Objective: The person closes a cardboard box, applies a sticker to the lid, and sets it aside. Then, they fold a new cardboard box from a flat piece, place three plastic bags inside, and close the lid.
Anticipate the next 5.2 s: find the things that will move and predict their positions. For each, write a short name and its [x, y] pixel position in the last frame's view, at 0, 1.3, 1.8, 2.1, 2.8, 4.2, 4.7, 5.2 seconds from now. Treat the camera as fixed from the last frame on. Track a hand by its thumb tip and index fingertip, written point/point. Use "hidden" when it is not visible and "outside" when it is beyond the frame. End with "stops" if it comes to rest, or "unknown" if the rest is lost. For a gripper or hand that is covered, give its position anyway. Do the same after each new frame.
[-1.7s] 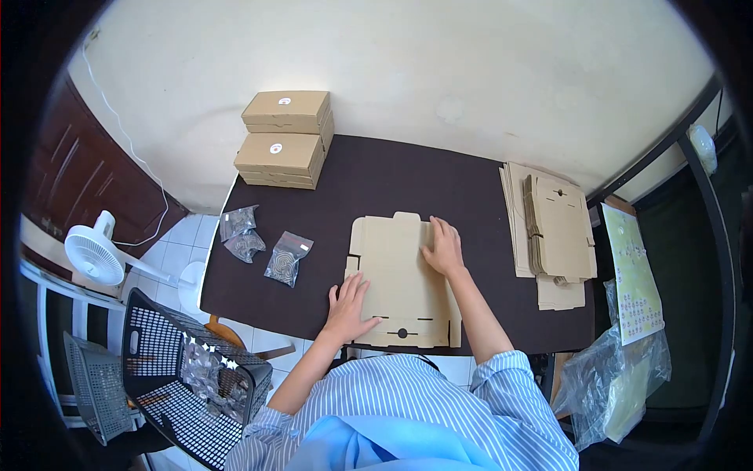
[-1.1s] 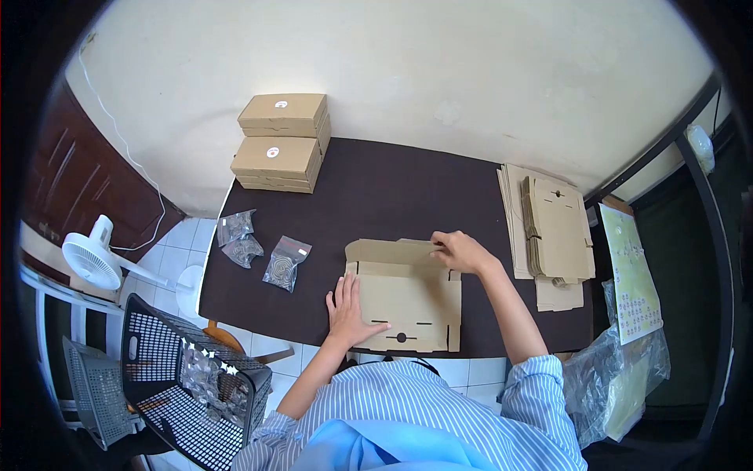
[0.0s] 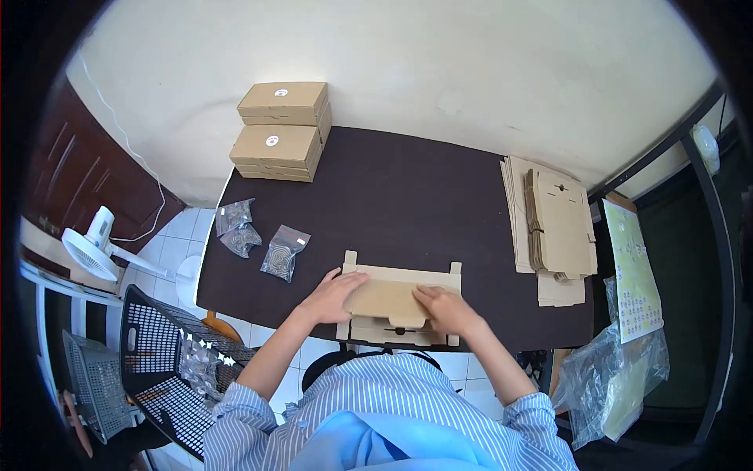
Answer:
brown cardboard mailer box: [400, 304] [402, 271] [403, 277] [403, 277] [404, 280] [403, 276] [404, 271] [404, 268]
left hand: [349, 315]/[366, 275] [359, 303]/[355, 288] [360, 324]/[352, 320] [360, 323]/[351, 315] [336, 326]/[344, 317] [348, 319]/[360, 312] [360, 312]/[358, 306] [359, 309]/[366, 299]
right hand: [434, 314]/[416, 290] [435, 302]/[443, 292] [435, 331]/[439, 326] [434, 324]/[443, 316] [459, 345]/[454, 327] [450, 335]/[438, 312] [441, 312]/[444, 303] [440, 311]/[444, 304]

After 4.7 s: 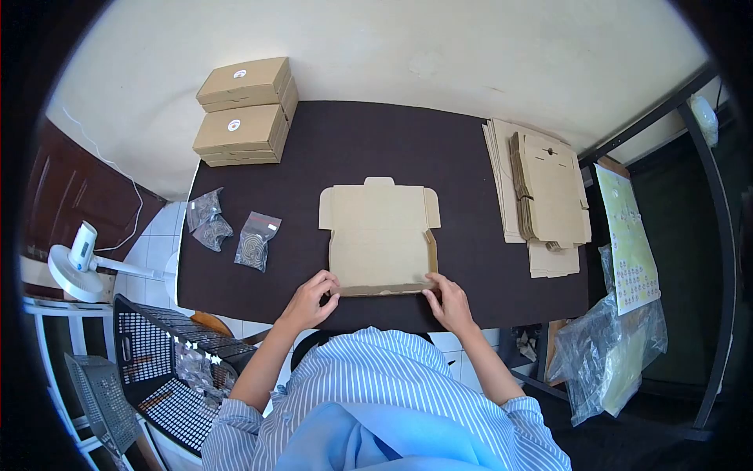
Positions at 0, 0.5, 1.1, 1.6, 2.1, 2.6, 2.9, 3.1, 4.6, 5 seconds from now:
clear zip bag of small metal parts: [256, 243] [256, 243] [256, 243] [256, 243] [256, 243] [256, 243] [256, 243] [256, 243] [327, 263] [350, 267]
left hand: [337, 298]/[335, 291] [337, 294]/[343, 283] [346, 298]/[347, 291] [364, 299]/[364, 295] [364, 302]/[363, 298] [361, 307]/[359, 303] [372, 308]/[370, 303] [375, 308]/[371, 303] [309, 274]/[331, 264] [246, 258]/[231, 249]
right hand: [425, 291]/[427, 281] [424, 291]/[427, 283] [423, 296]/[425, 290] [410, 298]/[408, 289] [405, 303]/[404, 298] [402, 307]/[401, 302] [396, 309]/[398, 304] [394, 307]/[398, 303] [350, 274]/[359, 250] [356, 277]/[380, 245]

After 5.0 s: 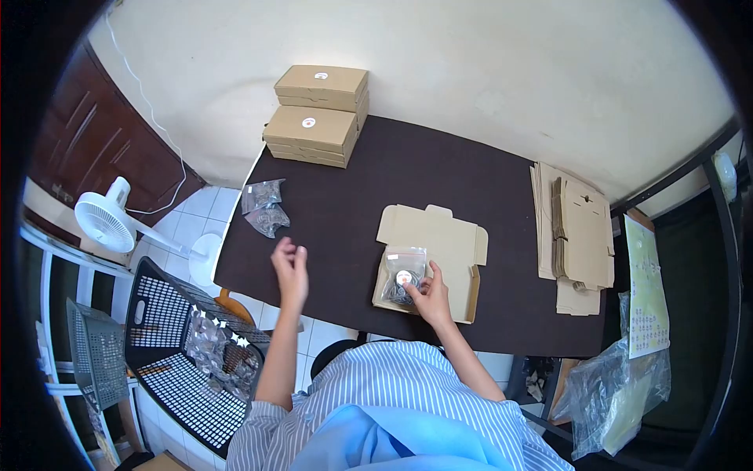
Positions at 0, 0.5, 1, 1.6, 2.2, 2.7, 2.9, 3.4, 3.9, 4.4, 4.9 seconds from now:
clear zip bag of small metal parts: [405, 276] [397, 275] [400, 266] [425, 265] stops
clear zip bag of small metal parts: [267, 220] [267, 209] [298, 234] [385, 283] [432, 284] [439, 276] [436, 283] [426, 285] [432, 284] [431, 278] [430, 286]
clear zip bag of small metal parts: [261, 194] [261, 192] [292, 203] [370, 245] [342, 251] [346, 253] [346, 253] [346, 253] [343, 254] [348, 248] [410, 258]
left hand: [302, 249]/[287, 238] [291, 204]/[264, 183] [288, 230]/[285, 210] [354, 263]/[373, 245] [346, 263]/[330, 251] [421, 295]/[414, 271] [417, 310]/[414, 275] [426, 301]/[421, 272] [336, 266]/[324, 239] [348, 258]/[334, 239] [410, 278]/[394, 243]
right hand: [404, 286]/[431, 261] [410, 291]/[439, 264] [392, 291]/[405, 269] [385, 296]/[397, 272] [430, 291]/[455, 264] [439, 287]/[458, 255] [444, 283]/[456, 257] [435, 297]/[447, 260] [430, 300]/[436, 273] [398, 304]/[400, 280] [432, 286]/[438, 267]

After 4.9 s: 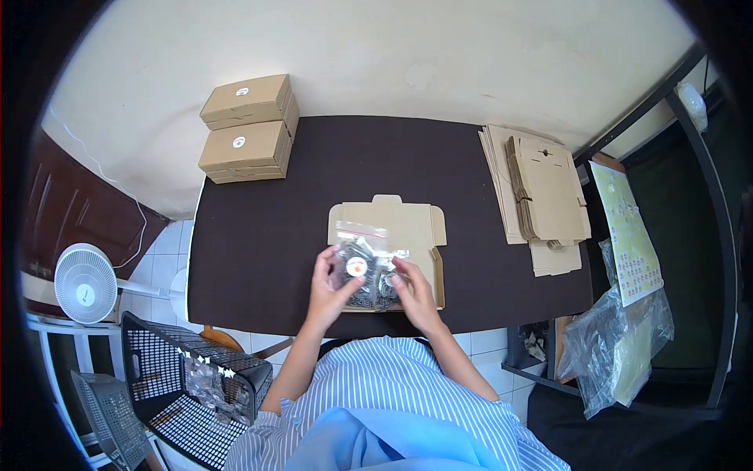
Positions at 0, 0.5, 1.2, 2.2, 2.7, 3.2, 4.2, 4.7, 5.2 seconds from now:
brown cardboard mailer box: [387, 257] [387, 257] [388, 256] [389, 260] [388, 261] [390, 261] [392, 281] stops
clear zip bag of small metal parts: [358, 259] [416, 281] [420, 280] [420, 280] [420, 280] [420, 280] hidden hidden hidden
left hand: [362, 278]/[340, 246] [386, 302]/[389, 273] [348, 260]/[335, 244] [354, 259]/[327, 224] [341, 245]/[330, 229] [344, 250]/[338, 233] [343, 293]/[343, 266] [363, 309]/[340, 266] [366, 308]/[344, 266]
right hand: [389, 281]/[393, 259] [425, 286]/[434, 259] [441, 261]/[450, 250] [431, 260]/[436, 243] [431, 260]/[437, 248] [437, 257]/[440, 251] [442, 287]/[445, 267] [422, 308]/[440, 273] [408, 315]/[418, 286]

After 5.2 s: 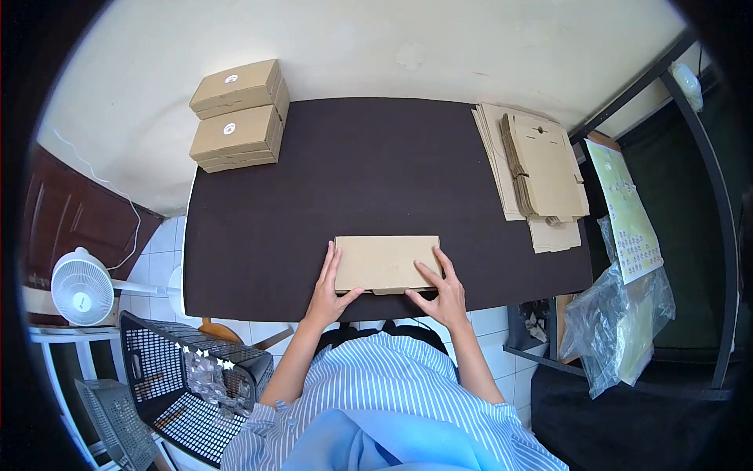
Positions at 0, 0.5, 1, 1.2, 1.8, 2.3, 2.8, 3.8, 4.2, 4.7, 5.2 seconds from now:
brown cardboard mailer box: [387, 264] [386, 256] [387, 256] [386, 257] [386, 257] [386, 257] [385, 256] [387, 256] [383, 253] [452, 251] [433, 252]

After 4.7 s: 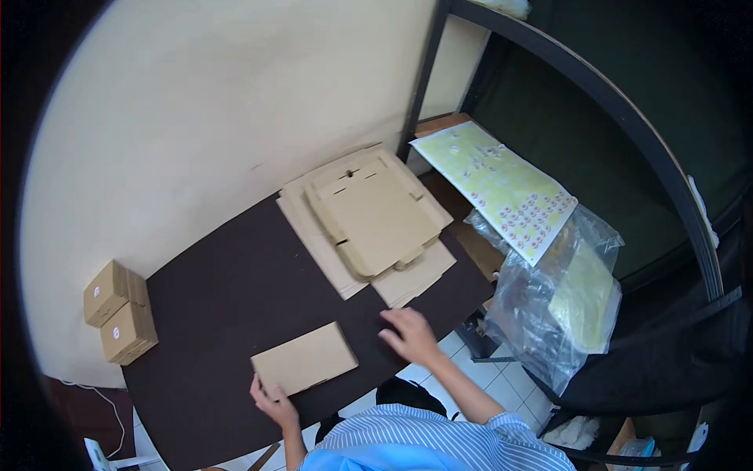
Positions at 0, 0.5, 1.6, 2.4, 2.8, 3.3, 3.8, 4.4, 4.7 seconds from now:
brown cardboard mailer box: [305, 359] [295, 365] [290, 374] [294, 371] [320, 362] [215, 403] [199, 412] stops
round white sticker: hidden hidden hidden [502, 158] [396, 269] [232, 399] [192, 413] stops
left hand: [276, 386]/[257, 375] [261, 389]/[251, 386] [258, 391]/[253, 389] [267, 380]/[252, 380] [288, 382]/[260, 367] [189, 425]/[176, 416] [196, 436]/[176, 429] [200, 432]/[192, 424] [200, 432]/[192, 423]
right hand: [384, 333]/[387, 316] [487, 190]/[487, 187] [491, 170]/[501, 178] [501, 159]/[503, 159] [402, 268]/[400, 272] [232, 398]/[231, 388] [191, 410]/[193, 408] stops

